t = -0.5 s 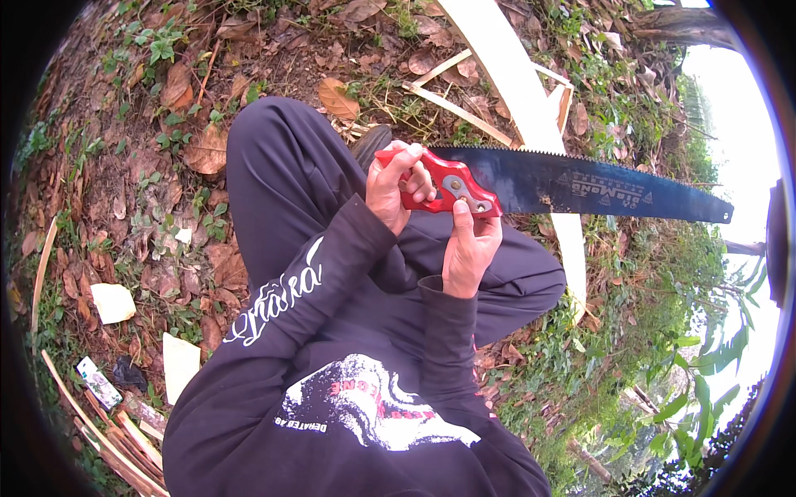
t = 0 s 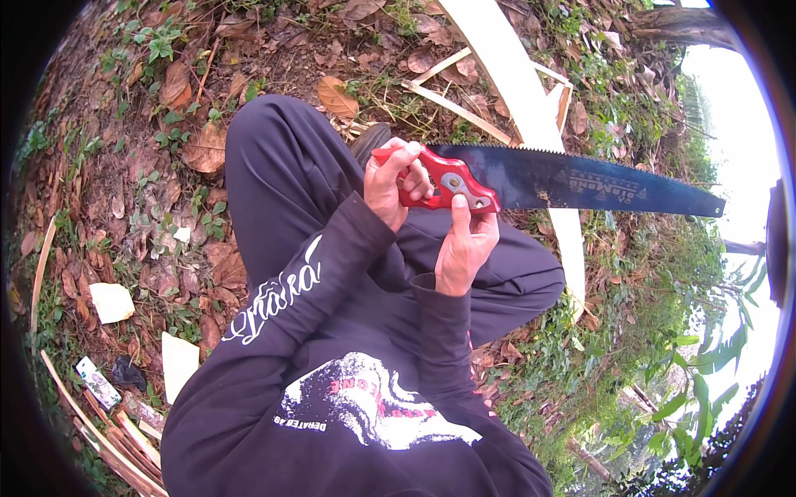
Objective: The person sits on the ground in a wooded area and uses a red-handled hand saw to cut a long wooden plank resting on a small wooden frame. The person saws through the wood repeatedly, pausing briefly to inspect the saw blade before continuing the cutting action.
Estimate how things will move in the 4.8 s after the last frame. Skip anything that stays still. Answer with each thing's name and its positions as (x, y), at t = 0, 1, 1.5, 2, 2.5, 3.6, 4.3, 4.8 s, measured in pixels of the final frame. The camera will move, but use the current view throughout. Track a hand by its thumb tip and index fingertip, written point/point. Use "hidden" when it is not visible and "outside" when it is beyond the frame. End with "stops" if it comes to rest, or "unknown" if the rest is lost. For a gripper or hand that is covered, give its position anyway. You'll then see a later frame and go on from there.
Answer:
red-handled hand saw: (542, 180) (550, 134) (446, 99) (467, 105) (545, 170) (522, 132) (561, 124) (553, 99)
left hand: (413, 146)/(409, 159) (412, 143)/(422, 163) (441, 192)/(455, 207) (441, 187)/(457, 194) (451, 195)/(435, 200) (466, 200)/(441, 201) (538, 135)/(519, 159) (524, 109)/(516, 131)
right hand: (460, 197)/(468, 186) (458, 200)/(475, 178) (415, 199)/(450, 181) (425, 200)/(475, 174) (483, 195)/(494, 188) (565, 123)/(571, 126) (550, 121)/(536, 126) (546, 111)/(527, 120)

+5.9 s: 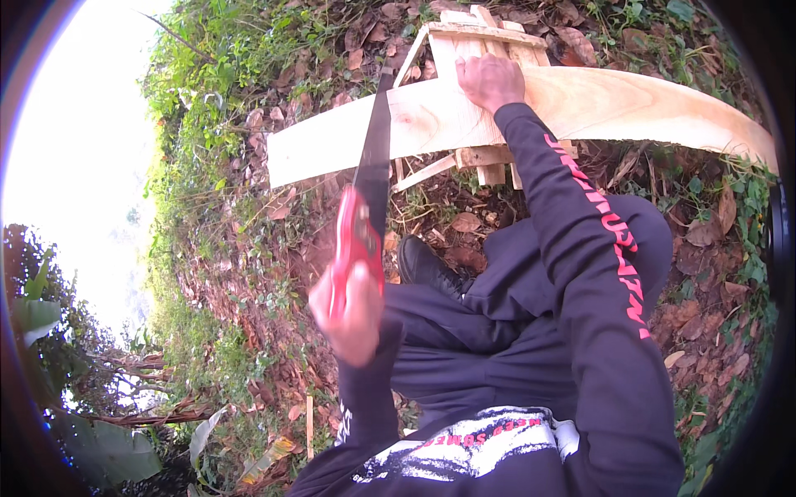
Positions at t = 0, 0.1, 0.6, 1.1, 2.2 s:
red-handled hand saw: (369, 189) (371, 143) (369, 167) (375, 180) (367, 101)
left hand: (360, 262)/(365, 257) (362, 197)/(367, 201) (371, 216)/(376, 219) (370, 239)/(374, 231) (376, 165)/(378, 165)

